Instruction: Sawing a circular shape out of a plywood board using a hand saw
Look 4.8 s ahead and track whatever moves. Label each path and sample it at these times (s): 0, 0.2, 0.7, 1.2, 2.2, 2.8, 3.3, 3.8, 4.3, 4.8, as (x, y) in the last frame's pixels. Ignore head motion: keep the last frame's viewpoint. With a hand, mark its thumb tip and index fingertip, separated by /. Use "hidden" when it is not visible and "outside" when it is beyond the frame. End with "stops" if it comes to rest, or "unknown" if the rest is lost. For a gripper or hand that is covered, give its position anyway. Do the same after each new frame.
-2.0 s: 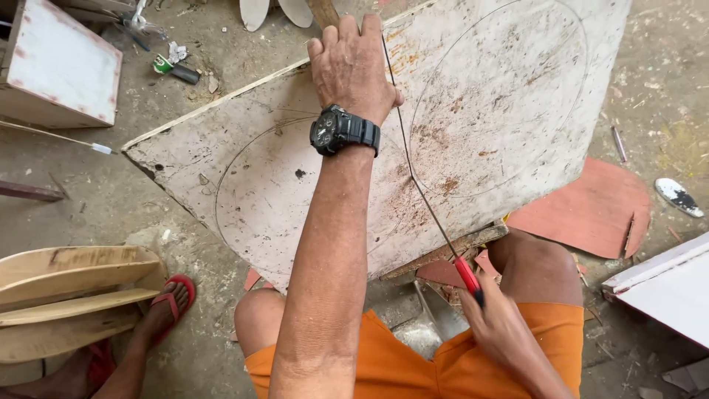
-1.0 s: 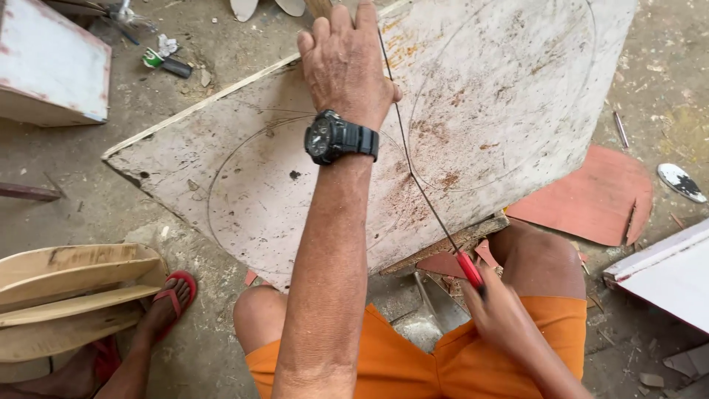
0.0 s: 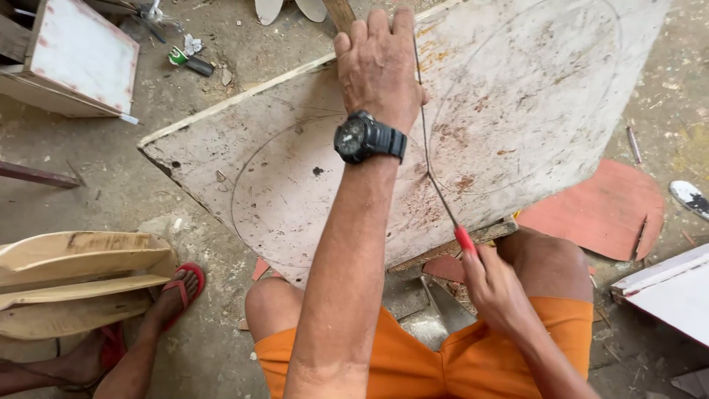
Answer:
red-handled hand saw: (462, 235) (498, 304) (441, 203) (452, 225) (486, 285) (442, 199) (448, 197) (453, 224) (484, 281) (442, 203)
left hand: (424, 92)/(401, 13) (421, 95)/(391, 19) (422, 99)/(397, 23) (421, 97)/(396, 21) (420, 89)/(398, 8) (429, 96)/(403, 18) (428, 97)/(415, 14) (428, 102)/(408, 13) (426, 100)/(400, 12) (427, 107)/(402, 13)
right hand: (466, 262)/(466, 271) (511, 331)/(518, 348) (444, 212)/(447, 237) (453, 238)/(462, 258) (495, 316)/(497, 330) (443, 212)/(451, 233) (450, 209)/(454, 232) (454, 235)/(466, 255) (488, 305)/(499, 324) (443, 210)/(449, 234)

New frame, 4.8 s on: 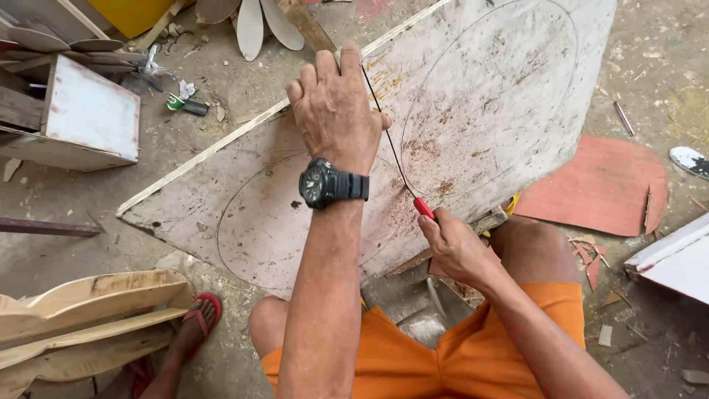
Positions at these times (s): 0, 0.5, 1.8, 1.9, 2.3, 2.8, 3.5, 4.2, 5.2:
red-handled hand saw: (423, 208) (437, 229) (469, 274) (430, 222) (446, 245) (419, 209) (437, 233) (419, 204) (427, 214)
left hand: (389, 122)/(346, 46) (384, 121)/(346, 49) (358, 116)/(349, 54) (367, 116)/(350, 54) (387, 118)/(346, 49) (376, 124)/(349, 56) (385, 120)/(347, 52) stops
right hand: (424, 216)/(436, 236) (436, 240)/(454, 258) (477, 295)/(493, 311) (430, 235)/(439, 247) (451, 271)/(459, 283) (419, 220)/(429, 234) (439, 256)/(445, 267) (418, 217)/(433, 232) (425, 227)/(431, 237)

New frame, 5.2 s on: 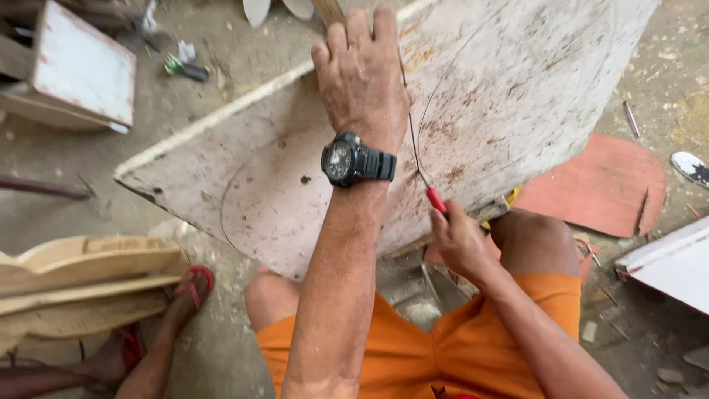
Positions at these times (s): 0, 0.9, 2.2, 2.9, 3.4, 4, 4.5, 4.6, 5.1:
red-handled hand saw: (435, 199) (457, 242) (429, 192) (445, 217) (428, 192) (453, 232) (433, 202) (424, 183) (486, 289)
right hand: (433, 212)/(437, 223) (460, 261)/(473, 273) (426, 201)/(436, 221) (448, 232)/(458, 249) (426, 203)/(434, 220) (456, 251)/(469, 266) (430, 212)/(438, 227) (421, 193)/(429, 210) (494, 313)/(508, 332)

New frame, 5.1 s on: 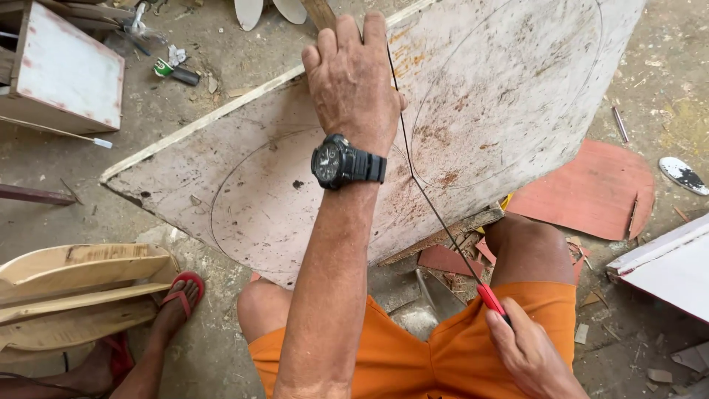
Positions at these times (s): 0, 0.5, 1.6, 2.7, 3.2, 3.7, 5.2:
red-handled hand saw: (483, 289) (435, 210) (464, 259) (422, 192) (464, 255) (454, 248) (462, 263)
right hand: (491, 314)/(505, 333) (434, 226)/(446, 240) (467, 276)/(461, 266) (421, 204)/(432, 222) (466, 272)/(471, 283) (456, 267)/(468, 282) (466, 285)/(478, 301)

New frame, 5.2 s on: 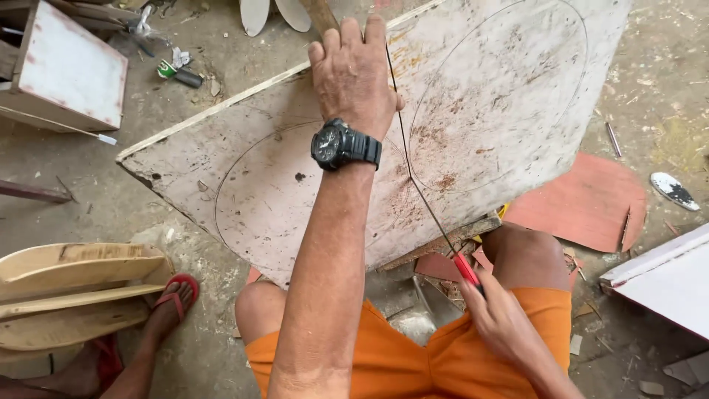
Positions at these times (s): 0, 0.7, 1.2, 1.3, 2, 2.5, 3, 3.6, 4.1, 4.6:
red-handled hand saw: (461, 263) (425, 202) (424, 201) (424, 200) (433, 216) (467, 267) (463, 268) (448, 234) (425, 192) (461, 254)
left hand: (400, 101)/(372, 24) (396, 99)/(370, 22) (396, 103)/(375, 15) (393, 94)/(374, 21) (393, 95)/(371, 3) (374, 82)/(378, 24) (402, 92)/(372, 10) (404, 94)/(371, 5) (400, 95)/(372, 10) (394, 88)/(372, 9)
right hand: (464, 285)/(476, 301) (423, 214)/(435, 227) (423, 212)/(432, 230) (423, 211)/(436, 230) (432, 229)/(443, 245) (469, 284)/(480, 303) (467, 287)/(471, 302) (447, 247)/(451, 265) (421, 201)/(428, 218) (461, 267)/(470, 287)

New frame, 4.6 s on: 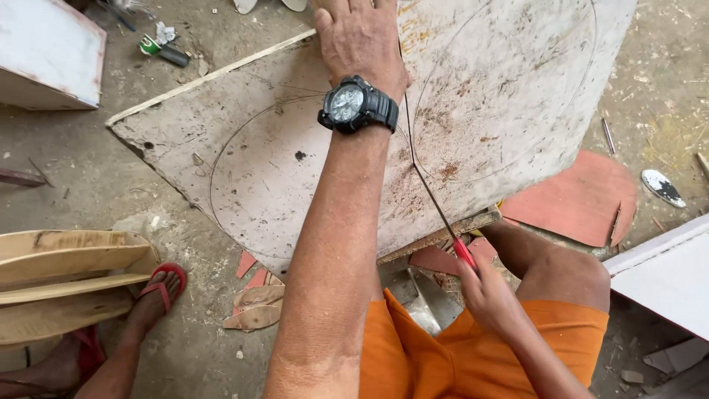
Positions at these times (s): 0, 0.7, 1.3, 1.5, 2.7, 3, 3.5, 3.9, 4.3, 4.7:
red-handled hand saw: (461, 248) (451, 233) (473, 279) (425, 183) (471, 284) (422, 178) (455, 248) (444, 234) (425, 189) (465, 274)
left hand: (398, 72)/outside (406, 80)/outside (404, 80)/outside (408, 83)/outside (400, 80)/outside (405, 79)/(373, 2) (395, 84)/(366, 4) (397, 80)/(366, 5) (405, 81)/outside (400, 81)/outside
right hand: (460, 262)/(469, 282) (450, 243)/(459, 263) (475, 298)/(485, 317) (420, 193)/(427, 211) (473, 304)/(485, 321) (421, 188)/(423, 204) (453, 265)/(467, 282) (443, 249)/(450, 261) (421, 201)/(425, 213) (466, 293)/(481, 309)

